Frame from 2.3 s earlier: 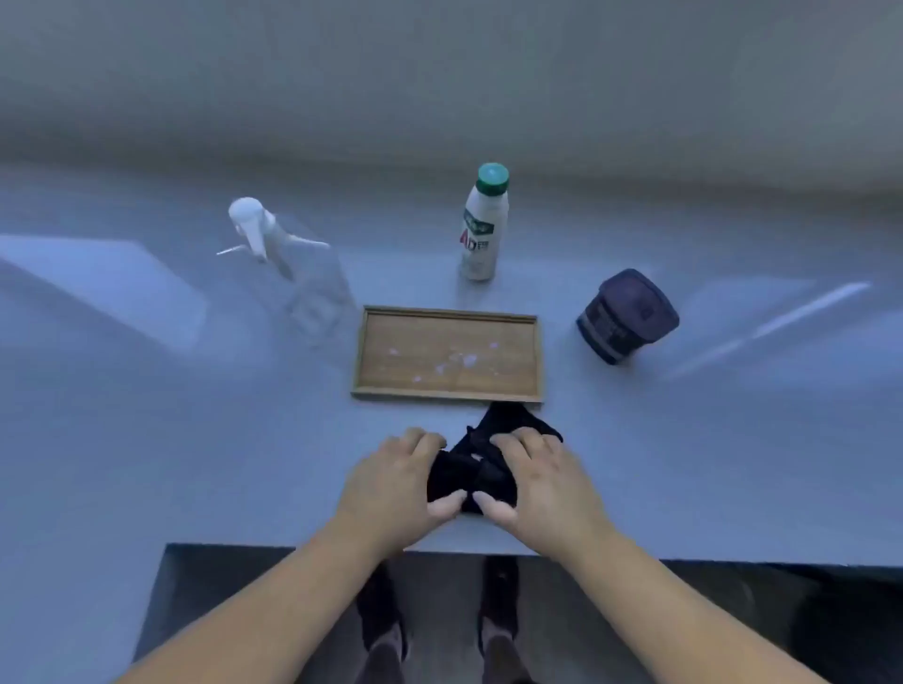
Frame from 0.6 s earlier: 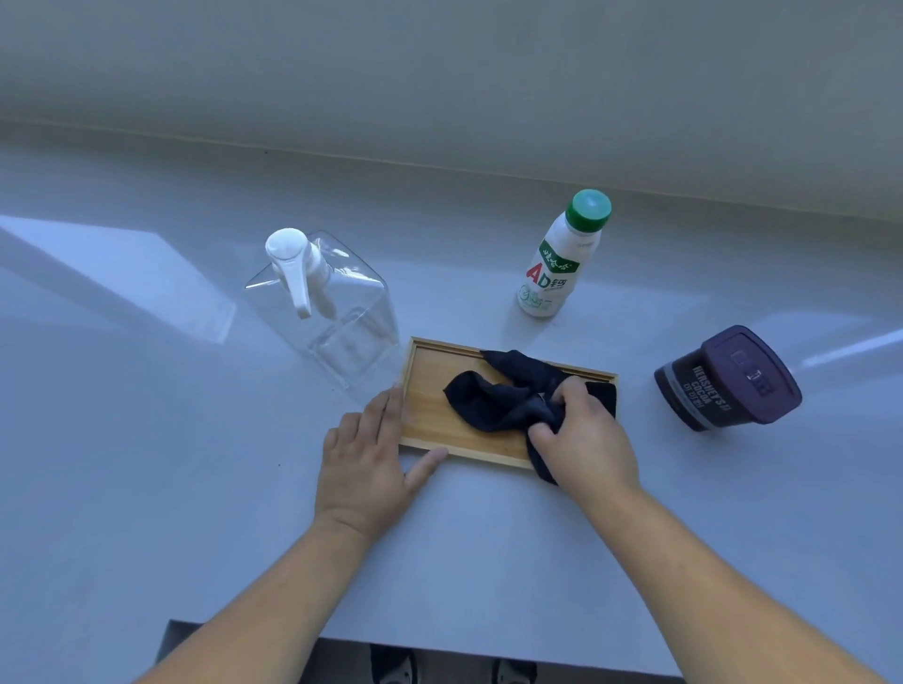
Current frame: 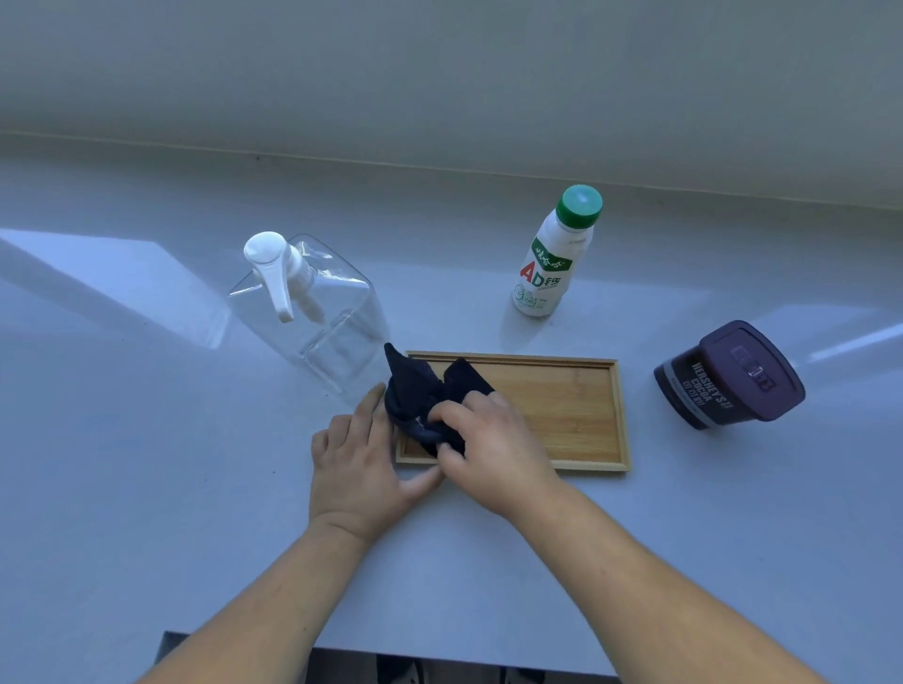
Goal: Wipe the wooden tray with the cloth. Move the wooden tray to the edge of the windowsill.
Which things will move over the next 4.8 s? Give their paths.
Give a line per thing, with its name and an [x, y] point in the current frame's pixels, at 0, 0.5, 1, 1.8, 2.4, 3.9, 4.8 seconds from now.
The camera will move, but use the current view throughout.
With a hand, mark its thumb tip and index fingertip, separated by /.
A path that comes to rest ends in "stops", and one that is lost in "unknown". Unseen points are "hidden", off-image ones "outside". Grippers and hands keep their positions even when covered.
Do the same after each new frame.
dark navy cloth: [432, 403] [509, 403] [420, 419] [540, 384] [540, 403] [489, 522] [489, 522]
wooden tray: [511, 410] [511, 410] [511, 410] [511, 410] [511, 410] [617, 511] outside
left hand: [442, 463]/[394, 395] [460, 476]/[397, 381] [445, 468]/[409, 382] [464, 476]/[394, 380] [459, 477]/[395, 380] [480, 520]/[481, 519] [881, 561]/[879, 546]
right hand: [446, 446]/[430, 419] [539, 438]/[537, 419] [435, 465]/[422, 460] [554, 420]/[561, 409] [551, 460]/[554, 446] [766, 548]/[732, 537] outside

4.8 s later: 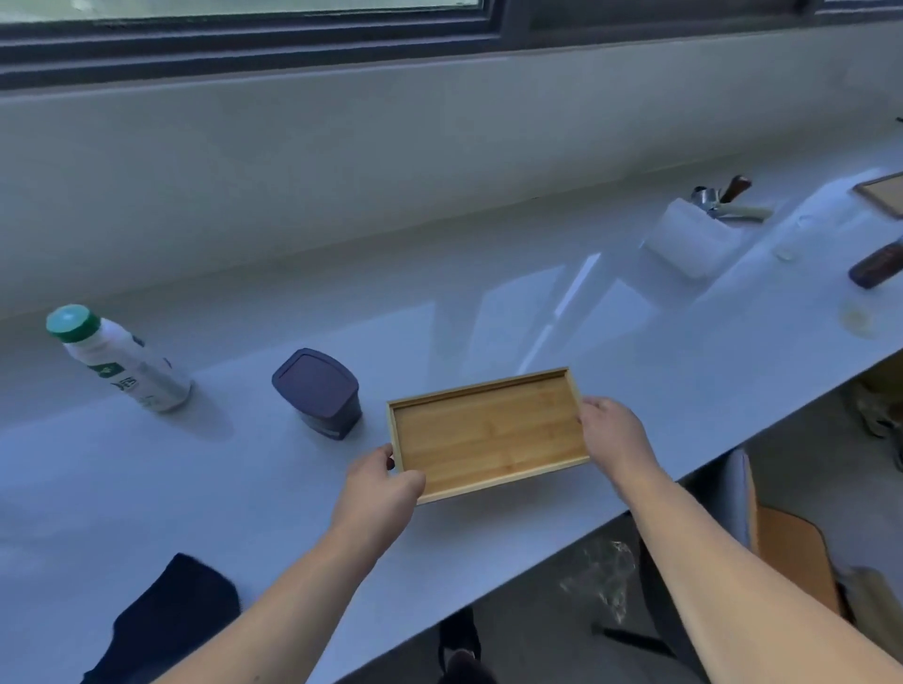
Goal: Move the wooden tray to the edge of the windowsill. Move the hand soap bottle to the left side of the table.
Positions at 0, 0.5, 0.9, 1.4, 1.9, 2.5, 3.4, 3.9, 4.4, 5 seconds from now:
wooden tray: [488, 434] [486, 331] [450, 292] [421, 258] [415, 252] [414, 252] [407, 251] stops
left hand: [407, 486]/[422, 472] [436, 359]/[442, 359] [407, 302]/[393, 308] [376, 266]/[352, 269] [372, 253]/[360, 263] [372, 246]/[336, 249] [88, 396]/[75, 392] outside outside unknown
right hand: [590, 411]/[581, 423] [568, 309]/[564, 323] [525, 270]/[523, 279] [488, 229]/[489, 235] [472, 219]/[478, 225] [469, 223]/[479, 216] [133, 368]/[165, 321] outside outside outside

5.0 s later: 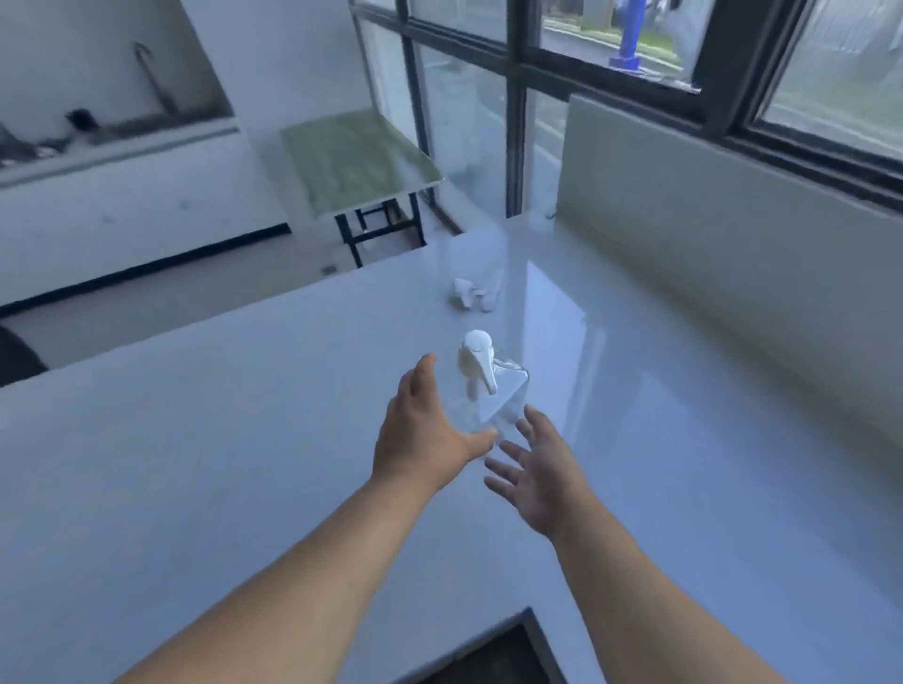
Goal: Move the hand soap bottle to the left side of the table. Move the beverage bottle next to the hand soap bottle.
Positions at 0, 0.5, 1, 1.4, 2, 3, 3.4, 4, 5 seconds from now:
clear pump soap bottle: [483, 392] [146, 402] [119, 430] stops
white beverage bottle with green cap: outside outside outside outside outside outside outside [369, 367] [212, 408]
left hand: [494, 431]/[429, 353] [155, 419]/[72, 390] [125, 442]/[45, 425] [92, 455]/[10, 454] [618, 572]/[606, 564] outside outside [364, 378]/[352, 362] [204, 409]/[188, 399]
right hand: [522, 409]/[514, 421] [170, 394]/[175, 408] [140, 416]/[158, 431] [160, 421]/[176, 435] [685, 594]/[661, 592] outside outside/[899, 603] [373, 400]/[370, 405] [216, 426]/[208, 434]

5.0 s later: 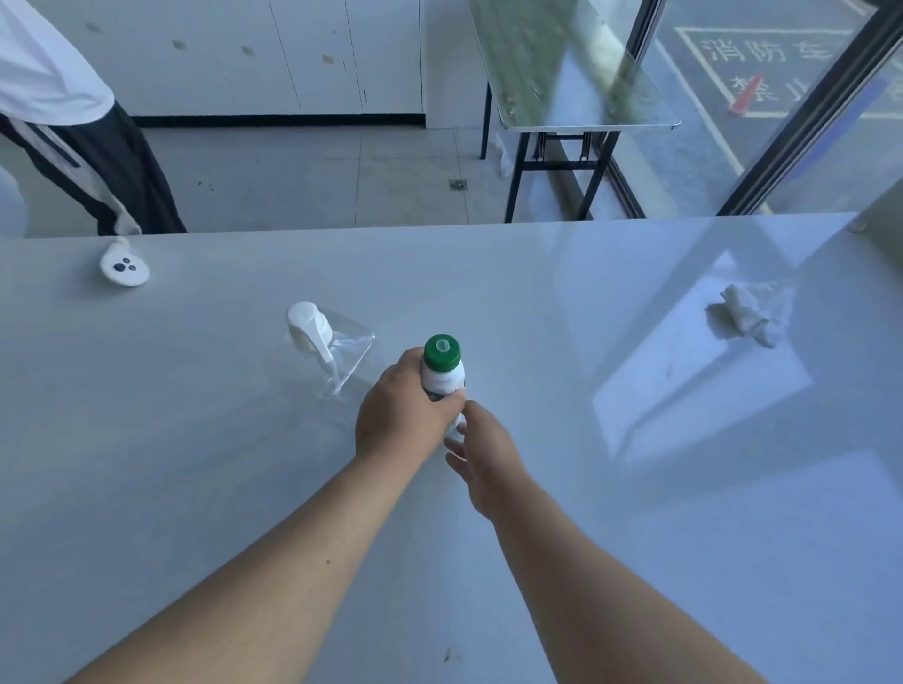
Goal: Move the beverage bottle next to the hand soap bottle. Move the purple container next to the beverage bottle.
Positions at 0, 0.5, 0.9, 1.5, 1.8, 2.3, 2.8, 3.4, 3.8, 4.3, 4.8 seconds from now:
purple lidded container: hidden hidden hidden hidden hidden outside outside [652, 448] [541, 415] [519, 425] [517, 428]
left hand: [459, 389]/[436, 366] [547, 512]/[526, 503] outside unknown
right hand: [456, 409]/[445, 416] [589, 497]/[574, 493] outside unknown

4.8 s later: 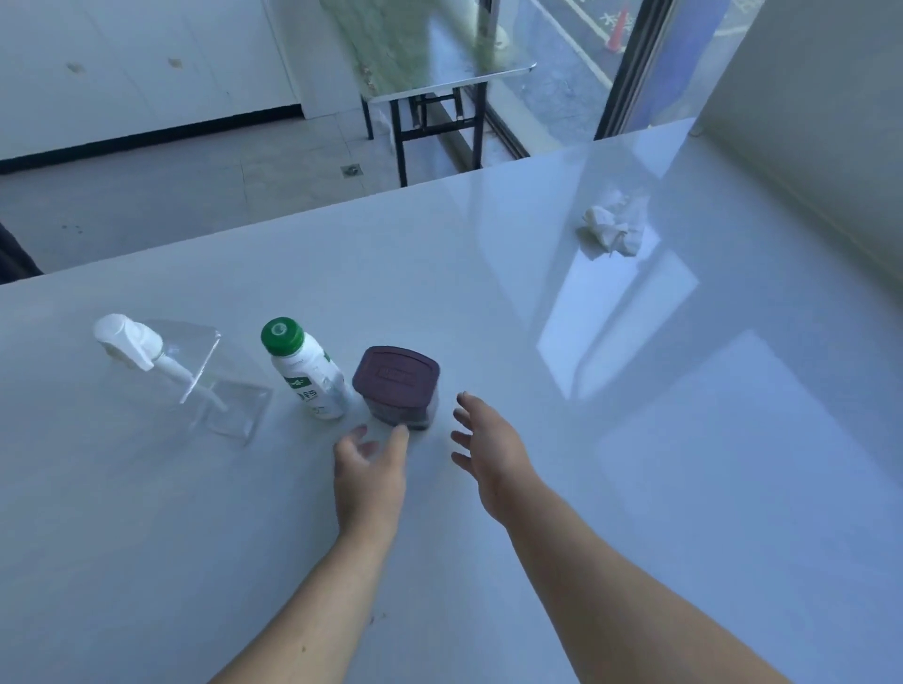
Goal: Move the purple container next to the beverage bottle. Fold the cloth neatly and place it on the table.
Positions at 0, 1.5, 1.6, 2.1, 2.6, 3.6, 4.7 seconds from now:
left hand: [405, 425]/[375, 425] outside outside unknown
right hand: [462, 399]/[453, 403] outside outside outside outside outside outside

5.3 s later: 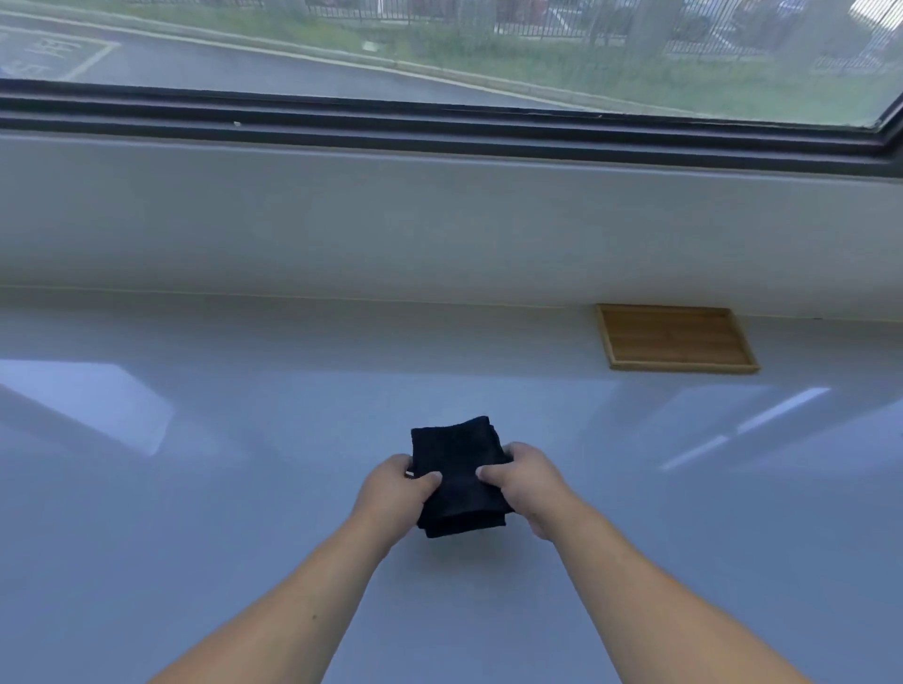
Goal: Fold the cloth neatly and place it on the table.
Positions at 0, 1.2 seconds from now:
dark navy cloth: [459, 477] [495, 490]
left hand: [433, 473]/[429, 474] [483, 506]/[474, 467]
right hand: [483, 473]/[485, 466] [522, 523]/[509, 481]

